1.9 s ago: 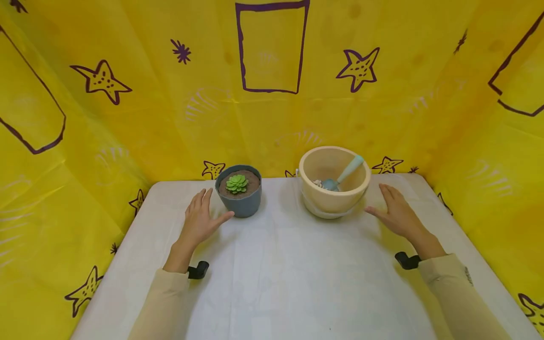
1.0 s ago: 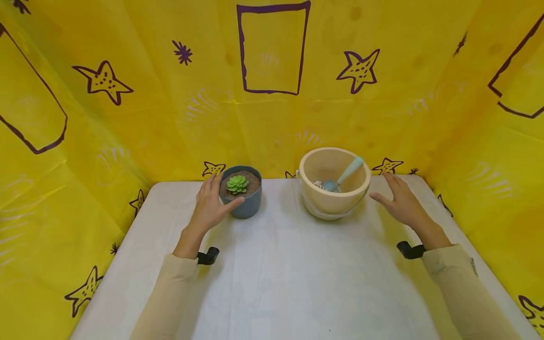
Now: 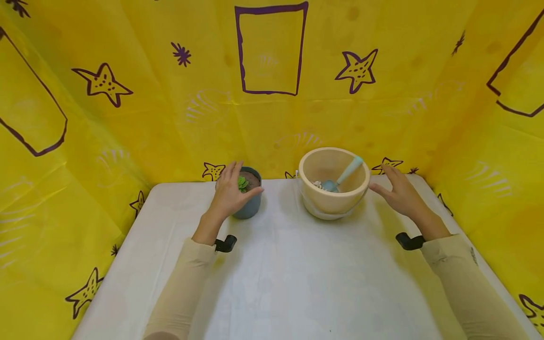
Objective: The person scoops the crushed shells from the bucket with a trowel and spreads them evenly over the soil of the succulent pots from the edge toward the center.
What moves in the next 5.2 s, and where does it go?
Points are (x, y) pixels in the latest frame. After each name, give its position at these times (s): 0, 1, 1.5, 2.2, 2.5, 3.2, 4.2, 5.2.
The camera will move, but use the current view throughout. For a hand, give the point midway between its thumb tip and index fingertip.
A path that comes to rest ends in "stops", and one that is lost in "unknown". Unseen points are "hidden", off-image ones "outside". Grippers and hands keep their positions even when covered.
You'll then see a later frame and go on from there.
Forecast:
left hand: (249, 175) (271, 173) (279, 173) (289, 172) (294, 173) (304, 173) stops
right hand: (375, 174) (368, 169) (366, 165) (365, 161) (364, 160) (358, 159) (357, 157) (337, 162)

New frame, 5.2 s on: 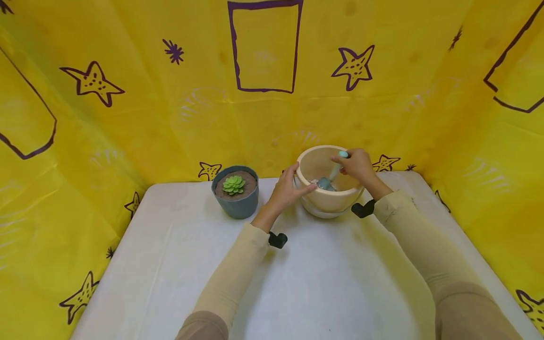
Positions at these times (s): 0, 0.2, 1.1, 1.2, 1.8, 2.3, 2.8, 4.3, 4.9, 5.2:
light blue trowel: (333, 173) (334, 170) (328, 168) (324, 168) (320, 169) (322, 170) (324, 171) (330, 173) stops
right hand: (334, 161) (336, 159) (326, 159) (322, 158) (319, 160) (322, 160) (321, 162) (330, 160) (330, 158) (337, 154)

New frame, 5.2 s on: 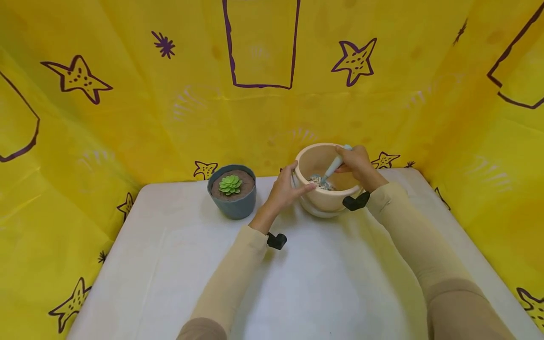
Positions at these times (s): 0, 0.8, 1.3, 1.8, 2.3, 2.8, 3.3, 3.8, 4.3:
light blue trowel: (330, 171) (331, 169) (333, 167) (333, 165) (335, 161) (340, 161) (344, 162) stops
right hand: (337, 152) (344, 146) (346, 145) (350, 144) (356, 141) (363, 139) (368, 140) (370, 141) (373, 140)

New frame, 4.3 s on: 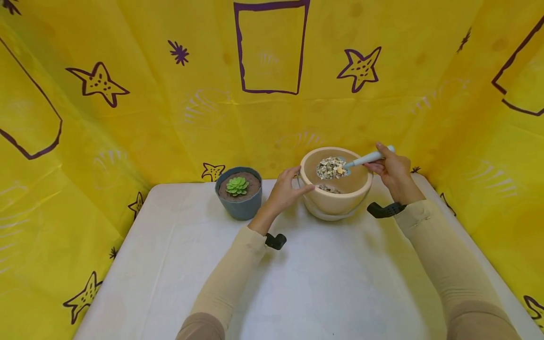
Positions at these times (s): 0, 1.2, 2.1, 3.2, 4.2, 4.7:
light blue trowel: (352, 163) (353, 161) (343, 154) (326, 151) (309, 155) (302, 159)
left hand: (305, 176) (296, 177) (285, 176) (264, 173) (244, 178) (233, 182)
right hand: (377, 145) (379, 141) (371, 133) (350, 130) (330, 132) (323, 138)

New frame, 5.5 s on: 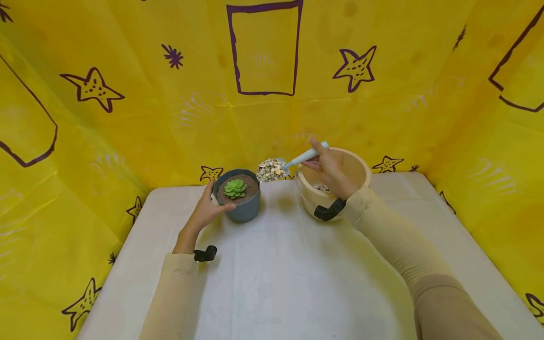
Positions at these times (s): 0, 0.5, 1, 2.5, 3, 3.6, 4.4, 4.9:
light blue trowel: (291, 163) (286, 165) (277, 169) (268, 174) stops
blue-gray pot with green succulent: (237, 195) (239, 196) (247, 198) (250, 198) stops
left hand: (219, 191) (222, 190) (230, 192) (234, 193) unknown
right hand: (309, 142) (303, 144) (294, 148) (281, 150) (278, 151) stops

